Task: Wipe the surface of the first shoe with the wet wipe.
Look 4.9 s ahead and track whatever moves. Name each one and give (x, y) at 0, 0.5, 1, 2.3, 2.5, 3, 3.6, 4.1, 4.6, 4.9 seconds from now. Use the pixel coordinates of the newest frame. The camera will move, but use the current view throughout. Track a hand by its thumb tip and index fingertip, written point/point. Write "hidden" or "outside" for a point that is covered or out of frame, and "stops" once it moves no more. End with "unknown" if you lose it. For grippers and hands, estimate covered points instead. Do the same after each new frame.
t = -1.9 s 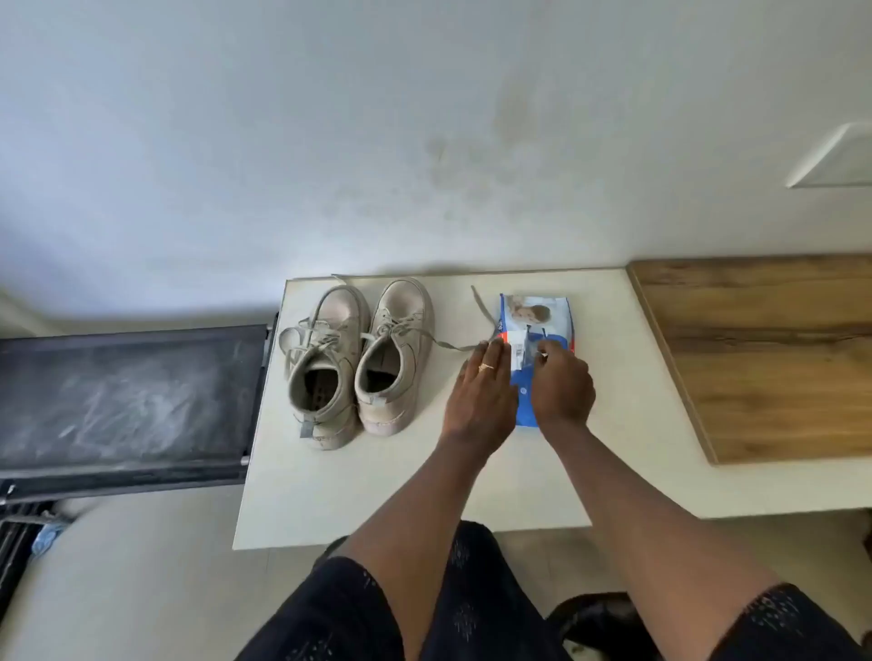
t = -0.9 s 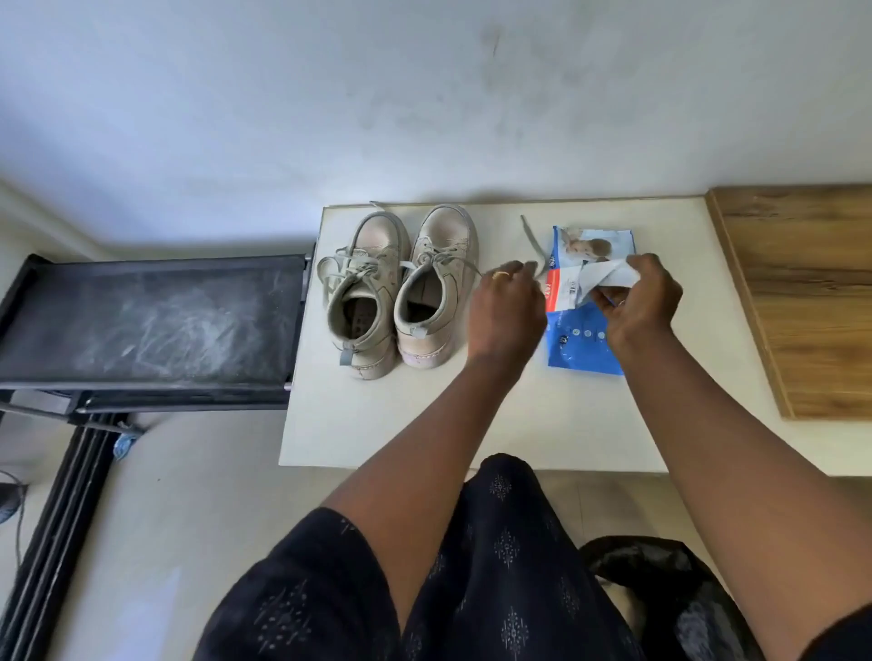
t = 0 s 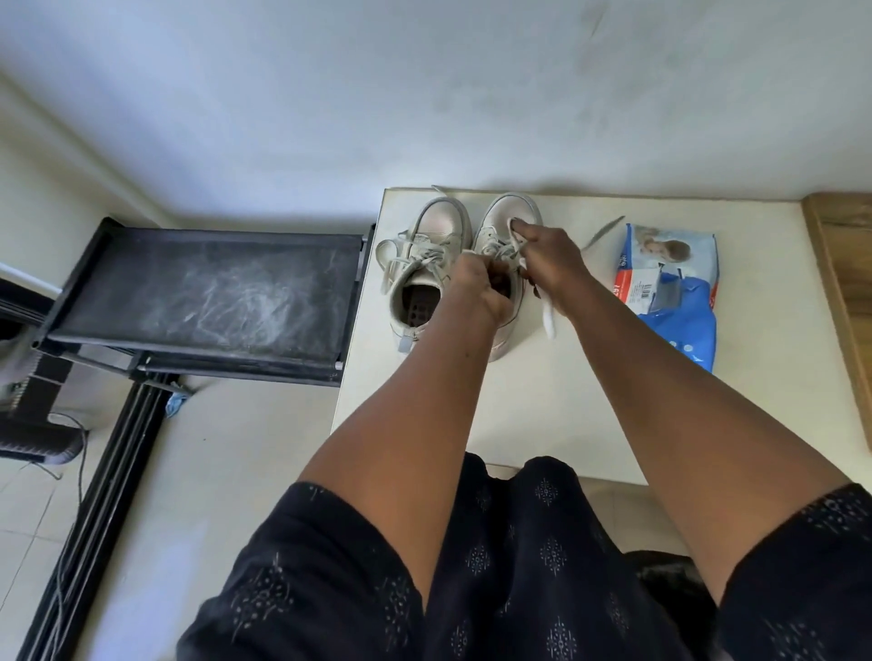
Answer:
beige sneaker: (504, 266) (520, 264) (463, 292) (309, 396) (297, 402) (350, 394) (379, 403) (364, 413) (364, 443) (351, 442)
white wet wipe: (548, 315) (562, 296) (556, 300) (286, 484) (229, 523) (267, 541) (281, 517) (257, 555) (335, 385) (408, 426)
left hand: (503, 281)/(504, 266) (522, 254)/(517, 265) (407, 281)/(465, 295) (160, 423)/(339, 438) (164, 415)/(322, 445) (197, 414)/(387, 441) (202, 431)/(412, 455) (180, 434)/(388, 471) (198, 436)/(384, 439) (194, 434)/(366, 435)
right hand: (527, 248)/(505, 222) (576, 261)/(571, 267) (539, 255)/(539, 235) (243, 486)/(248, 452) (239, 540)/(237, 505) (279, 542)/(274, 508) (306, 518)/(299, 485) (271, 552)/(271, 523) (371, 377)/(340, 374) (431, 383)/(396, 376)

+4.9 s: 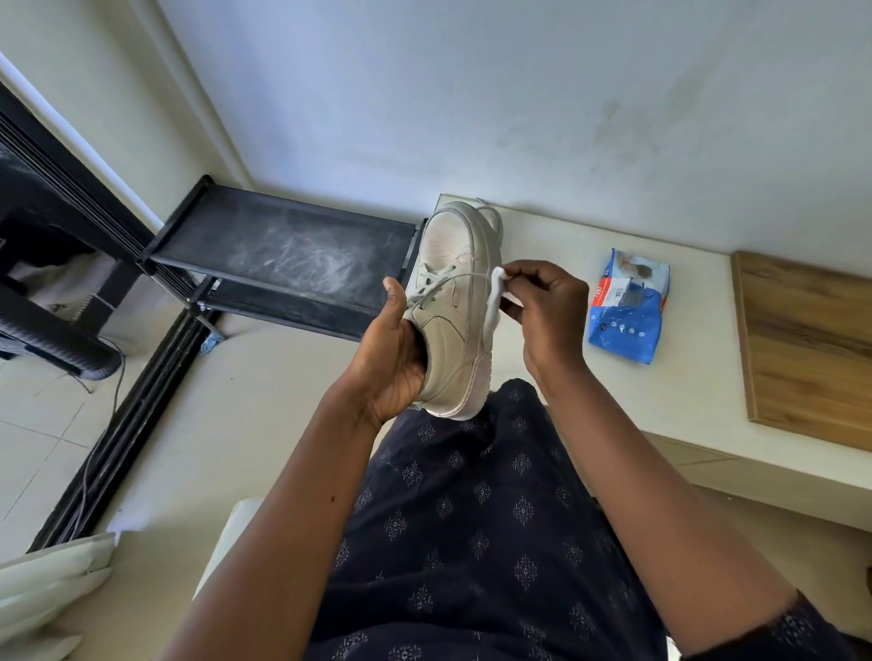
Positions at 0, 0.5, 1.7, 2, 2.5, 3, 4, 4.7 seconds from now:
beige sneaker: (454, 311) (460, 310) (474, 258) (478, 248) (493, 242) (492, 245) (497, 262) (492, 271)
white wet wipe: (493, 298) (494, 303) (440, 293) (440, 285) (455, 252) (464, 254) (479, 256) (481, 268)
left hand: (392, 278)/(465, 306) (400, 277)/(471, 307) (378, 256)/(497, 279) (381, 240)/(496, 272) (390, 229)/(512, 272) (394, 228)/(519, 270) (412, 226)/(526, 266) (409, 237)/(518, 281)
right hand: (506, 281)/(499, 265) (505, 271)/(494, 271) (452, 286)/(441, 291) (440, 297)/(442, 285) (456, 256)/(460, 234) (460, 266)/(469, 238) (489, 263)/(484, 250) (498, 273)/(490, 262)

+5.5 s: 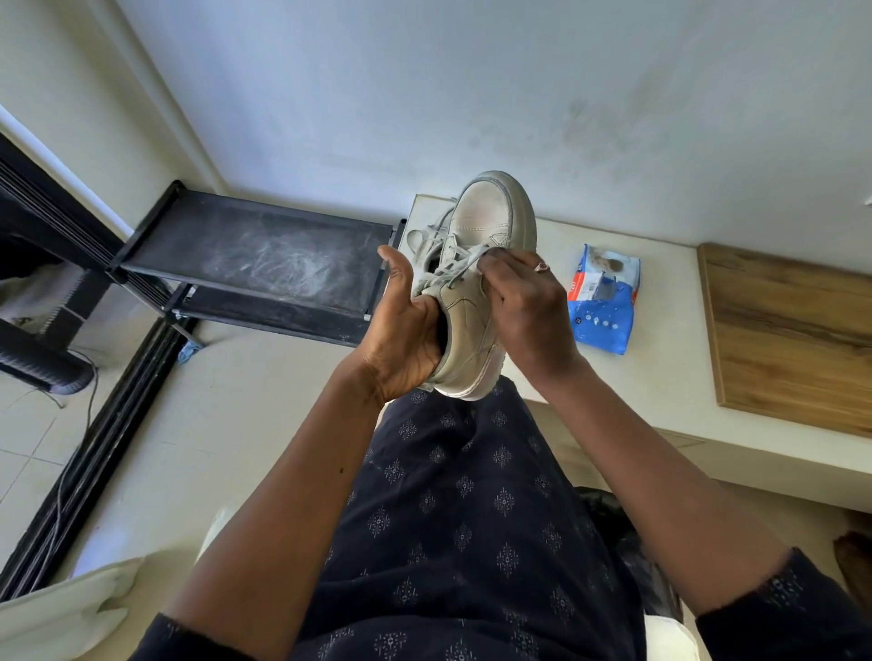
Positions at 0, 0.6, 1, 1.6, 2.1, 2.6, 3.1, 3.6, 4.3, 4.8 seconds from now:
beige sneaker: (470, 284) (471, 296) (472, 290) (466, 284) (462, 282) (456, 259) (447, 236) (460, 232) (457, 223) (470, 219)
white wet wipe: (478, 263) hidden hidden (472, 296) (463, 268) (435, 288) (431, 317) (432, 285) (442, 287) (424, 251)
left hand: (392, 245)/(498, 284) (394, 254)/(500, 300) (393, 247)/(501, 286) (372, 254)/(489, 283) (368, 246)/(487, 275) (356, 241)/(476, 270) (339, 213)/(460, 226) (346, 209)/(477, 237) (331, 215)/(466, 229) (341, 224)/(477, 233)
right hand: (496, 266)/(481, 261) (496, 278)/(485, 271) (511, 250)/(500, 240) (480, 305)/(488, 290) (481, 272)/(466, 258) (453, 288)/(439, 280) (454, 320)/(426, 315) (447, 291)/(425, 283) (454, 291)/(440, 298) (438, 248)/(423, 258)

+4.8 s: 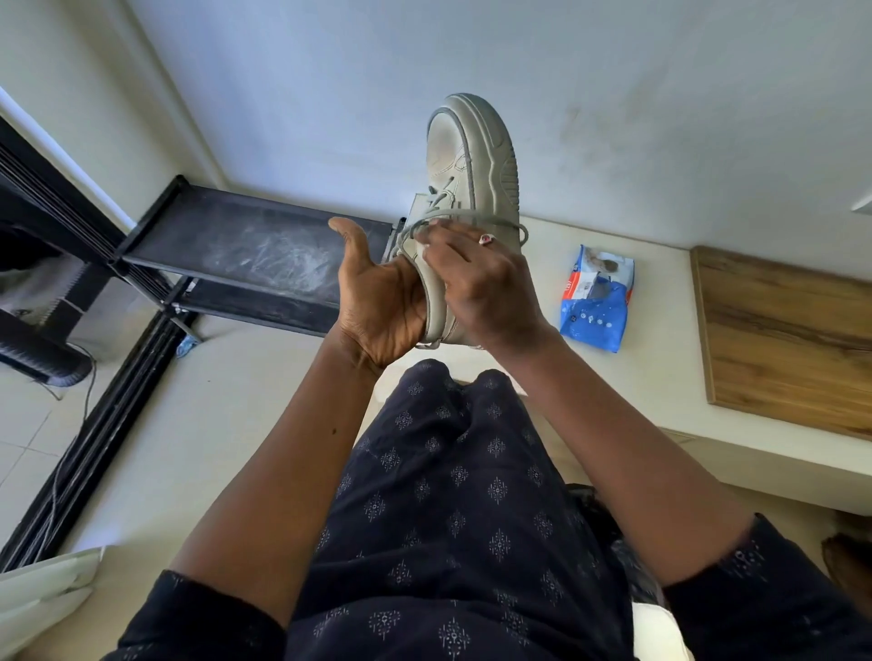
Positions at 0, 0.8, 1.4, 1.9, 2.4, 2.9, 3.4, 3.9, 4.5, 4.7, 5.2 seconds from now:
beige sneaker: (469, 211) (472, 221) (474, 222) (444, 230) (444, 240) (439, 239) (420, 228) (423, 234) (430, 240) (424, 231) (441, 255)
white wet wipe: (424, 241) (427, 251) (425, 250) (436, 287) (419, 321) (446, 273) (441, 278) (434, 292) (436, 302) (447, 283) (463, 253)
left hand: (345, 213)/(475, 225) (357, 218)/(488, 241) (363, 213)/(495, 245) (335, 219)/(461, 235) (328, 225)/(448, 234) (324, 230)/(446, 238) (308, 224)/(426, 224) (315, 225)/(426, 224) (321, 229)/(441, 231) (316, 218)/(436, 221) (346, 231)/(465, 244)
right hand: (438, 238)/(423, 248) (451, 255)/(436, 252) (447, 265)/(430, 247) (455, 291)/(438, 289) (436, 325)/(425, 319) (462, 286)/(446, 283) (465, 270)/(444, 281) (444, 300)/(433, 305) (457, 309)/(438, 308) (462, 296)/(448, 292) (481, 263)/(463, 251)

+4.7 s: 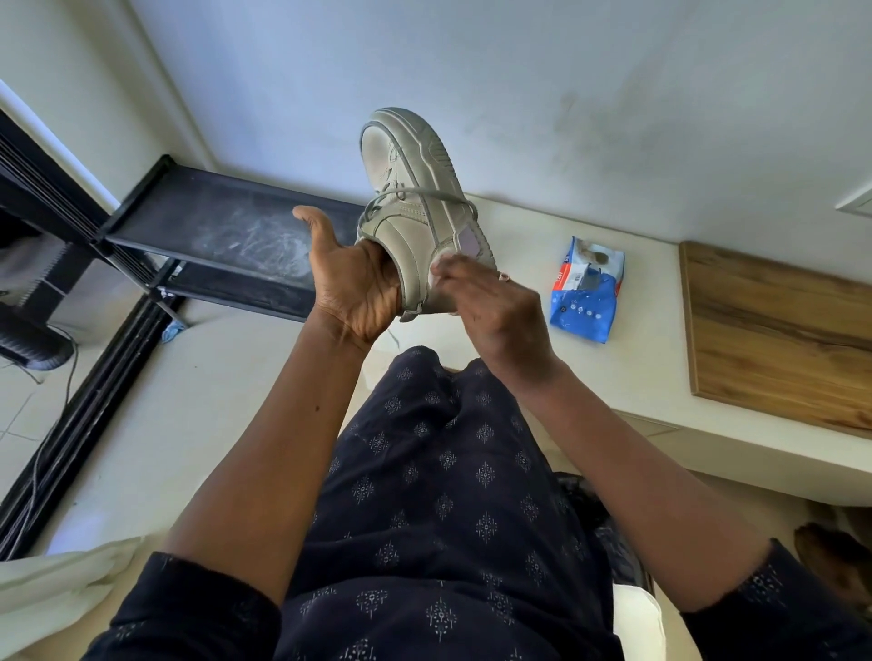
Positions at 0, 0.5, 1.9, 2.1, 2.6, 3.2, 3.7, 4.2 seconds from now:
beige sneaker: (417, 213) (434, 237) (459, 283) (482, 300) (467, 279) (474, 264) (454, 256) (458, 268)
white wet wipe: (439, 266) (456, 236) (471, 211) (472, 225) (475, 259) (473, 221) (446, 293) (474, 267)
left hand: (307, 197)/(429, 204) (338, 210)/(458, 227) (381, 223)/(492, 261) (400, 237)/(505, 280) (383, 231)/(495, 265) (400, 224)/(495, 259) (376, 233)/(477, 265) (373, 239)/(481, 267)
right hand: (454, 278)/(440, 275) (474, 247)/(455, 235) (493, 231)/(469, 224) (506, 197)/(472, 183) (499, 275)/(476, 258) (493, 223)/(476, 229) (463, 285)/(446, 270) (479, 253)/(482, 245)

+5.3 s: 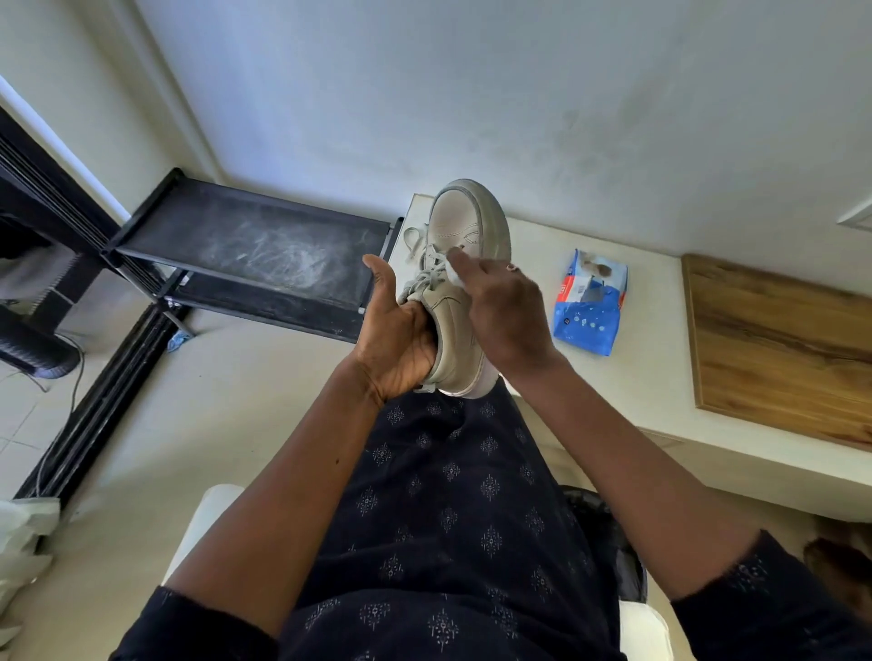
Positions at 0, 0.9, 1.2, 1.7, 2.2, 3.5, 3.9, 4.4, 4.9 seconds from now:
beige sneaker: (458, 284) (460, 269) (465, 260) (461, 259) (471, 267) (474, 311) (458, 305) (468, 307) (461, 316)
white wet wipe: (454, 268) (444, 299) (417, 289) (425, 280) (444, 269) (491, 223) (486, 231) (485, 215) (475, 218)
left hand: (376, 252)/(483, 282) (363, 250)/(479, 270) (365, 252)/(480, 274) (364, 249)/(484, 271) (379, 250)/(487, 275) (387, 269)/(499, 301) (391, 270)/(484, 292) (439, 291)/(478, 297) (451, 356)/(463, 323)
right hand: (473, 281)/(456, 258) (428, 315)/(414, 301) (428, 297)/(415, 278) (432, 288)/(428, 269) (455, 282)/(446, 268) (503, 246)/(485, 249) (491, 274)/(484, 222) (503, 237)/(480, 224) (498, 233)/(476, 209)

